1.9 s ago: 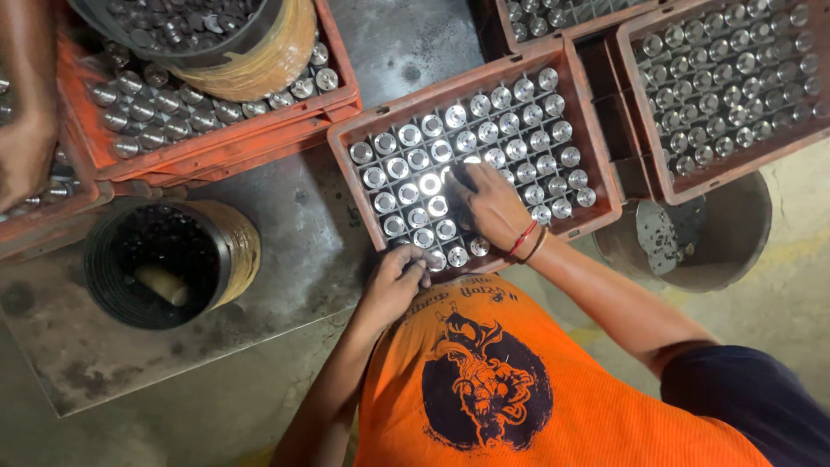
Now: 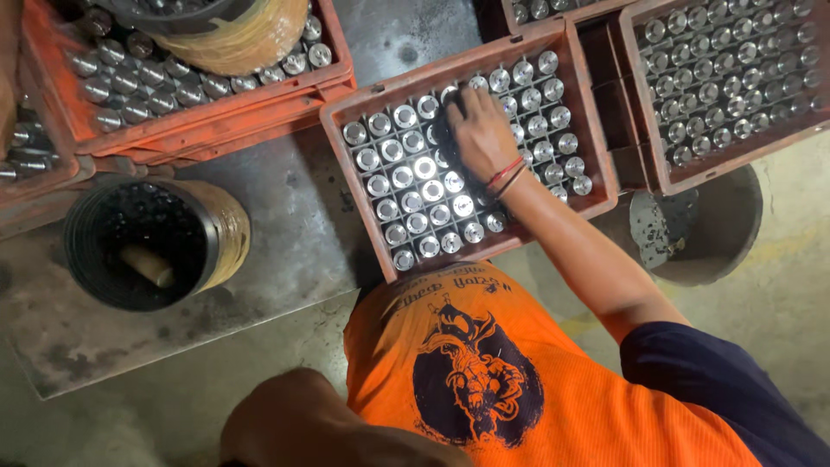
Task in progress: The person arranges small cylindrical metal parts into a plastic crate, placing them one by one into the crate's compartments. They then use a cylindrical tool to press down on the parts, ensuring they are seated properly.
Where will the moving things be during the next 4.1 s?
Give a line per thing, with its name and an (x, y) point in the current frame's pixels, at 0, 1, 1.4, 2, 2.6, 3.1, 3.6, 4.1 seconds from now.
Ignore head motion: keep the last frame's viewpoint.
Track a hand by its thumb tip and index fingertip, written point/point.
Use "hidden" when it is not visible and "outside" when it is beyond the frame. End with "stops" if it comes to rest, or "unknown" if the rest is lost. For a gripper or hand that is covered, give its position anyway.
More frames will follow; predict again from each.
handful of small dark discs: hidden (406, 253) (410, 255) (414, 255) (410, 269) (424, 262) (426, 257) (413, 253)
right hand: (462, 122)/(458, 106) (438, 209)/(435, 196) (455, 139)/(458, 127) (427, 263)/(417, 244) (465, 200)/(453, 179) (436, 272)/(429, 246) (457, 177)/(457, 173) (461, 173)/(441, 144)

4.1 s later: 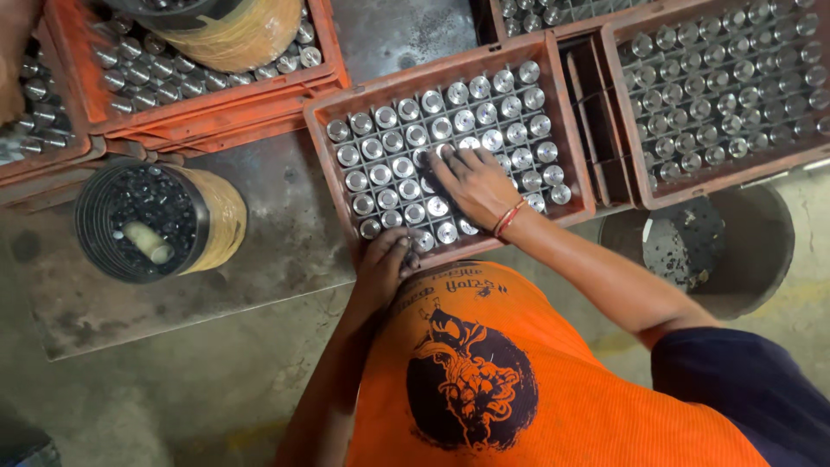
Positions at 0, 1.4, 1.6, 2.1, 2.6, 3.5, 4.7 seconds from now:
handful of small dark discs: (406, 257) (422, 241) (424, 247) (406, 251) (402, 251) (398, 257) (408, 258)
right hand: (455, 180)/(436, 151) (419, 255)/(418, 231) (422, 245)/(420, 227) (453, 206)/(449, 197) (446, 229)/(444, 212) (460, 248)/(457, 243) (467, 245)/(459, 232)

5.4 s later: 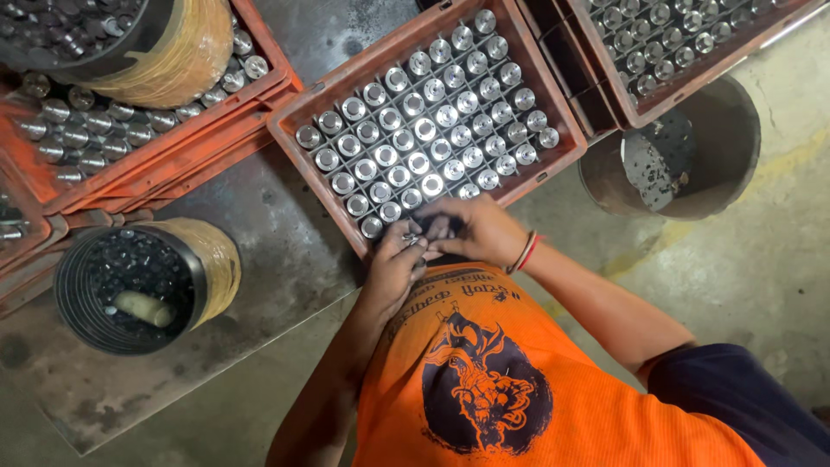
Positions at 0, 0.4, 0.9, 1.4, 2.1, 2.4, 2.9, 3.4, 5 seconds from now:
handful of small dark discs: (419, 241) (426, 255) (420, 256) (423, 250) (417, 262) (414, 239) hidden hidden hidden
left hand: (423, 243)/(422, 230) (432, 256)/(438, 246) (420, 246)/(428, 242) (423, 247)/(407, 204) (416, 264)/(425, 259) (420, 244)/(422, 224) (447, 258)/(451, 230) (421, 233)/(421, 217) outside
right hand: (434, 250)/(421, 222) (462, 167)/(459, 148) (469, 182)/(459, 174) (435, 266)/(421, 237) (483, 201)/(476, 196) (445, 221)/(444, 207) (486, 192)/(481, 180) (474, 190)/(474, 183) (480, 175)/(480, 149)

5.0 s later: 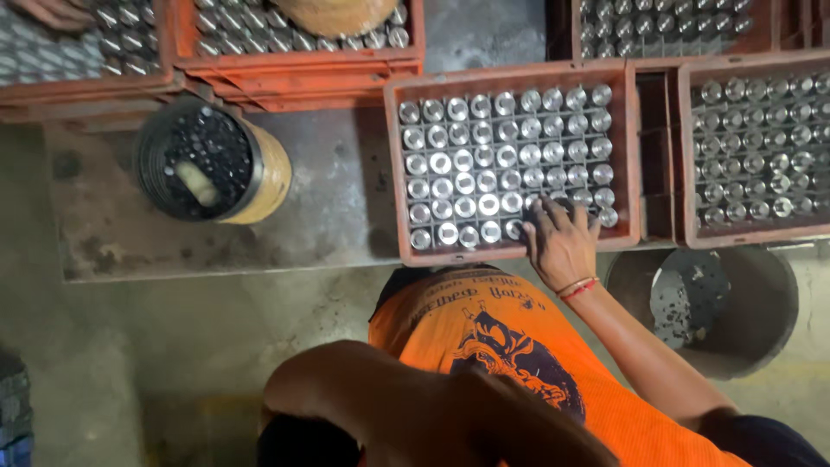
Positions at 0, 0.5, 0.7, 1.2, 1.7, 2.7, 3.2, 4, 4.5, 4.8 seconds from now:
handful of small dark discs: hidden hidden hidden outside outside (495, 226) (461, 233) (465, 236) (456, 249) (456, 241)
left hand: outside outside outside outside outside (489, 209)/(481, 214) (466, 210)/(468, 217) (472, 208)/(473, 221) (465, 240)/(469, 254) (467, 228)/(469, 237)
right hand: (526, 226)/(536, 203) (549, 221)/(555, 203) (560, 225)/(565, 209) (545, 224)/(553, 209) (535, 225)/(547, 208) (485, 234)/(499, 204) (502, 213)/(509, 197) (487, 227)/(487, 208) (506, 172)/(510, 159) (507, 177)/(511, 163)

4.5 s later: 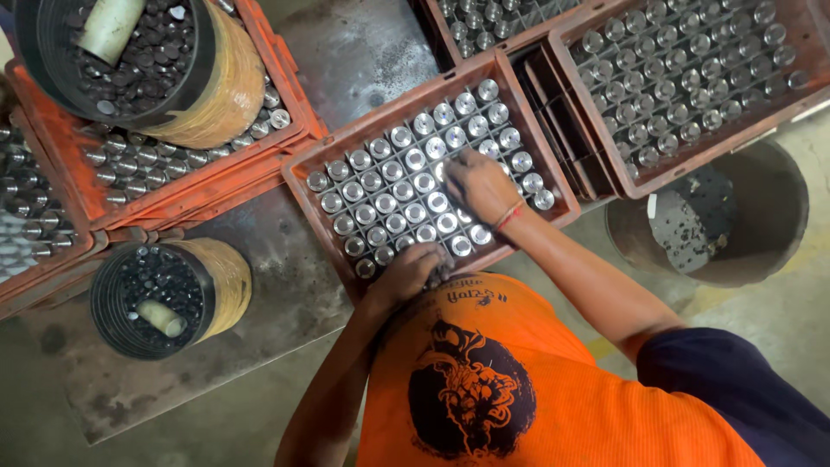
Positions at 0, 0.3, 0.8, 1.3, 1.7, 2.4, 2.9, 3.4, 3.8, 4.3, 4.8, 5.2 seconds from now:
left hand: (440, 257)/(450, 268) (436, 246)/(443, 253) (424, 239)/(434, 225) (445, 266)/(453, 267) (437, 253)/(432, 247) (441, 258)/(445, 263) (448, 273)/(448, 274) (424, 259)/(420, 256) (433, 264)/(445, 262) (430, 253)/(430, 223) (444, 265)/(454, 257) (441, 280)/(451, 272)
right hand: (449, 181)/(448, 167) (451, 187)/(450, 171) (434, 248)/(432, 241) (456, 162)/(440, 141) (441, 220)/(442, 216) (439, 129)/(448, 128) (442, 145)/(435, 125) (430, 259)/(423, 245) (444, 116)/(459, 107) (443, 203)/(428, 187) (445, 202)/(448, 198) (470, 150)/(466, 143)

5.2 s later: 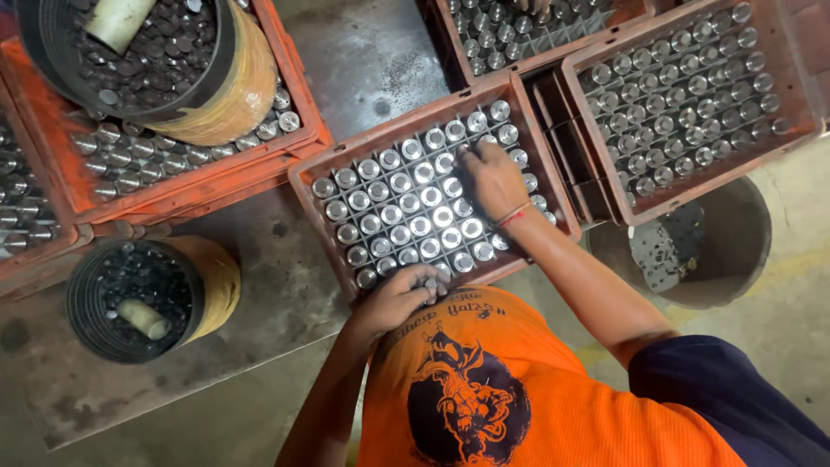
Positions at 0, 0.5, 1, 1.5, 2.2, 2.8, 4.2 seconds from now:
left hand: (433, 290)/(444, 283) (437, 289)/(441, 288) (436, 283)/(444, 290) (434, 280)/(443, 280) (431, 268)/(437, 276) (434, 269)/(438, 286) (425, 280)/(434, 287)
right hand: (470, 164)/(467, 157) (451, 240)/(439, 224) (451, 262)/(448, 255) (478, 185)/(479, 170) (456, 239)/(463, 230) (489, 223)/(485, 195) (432, 274)/(433, 262)

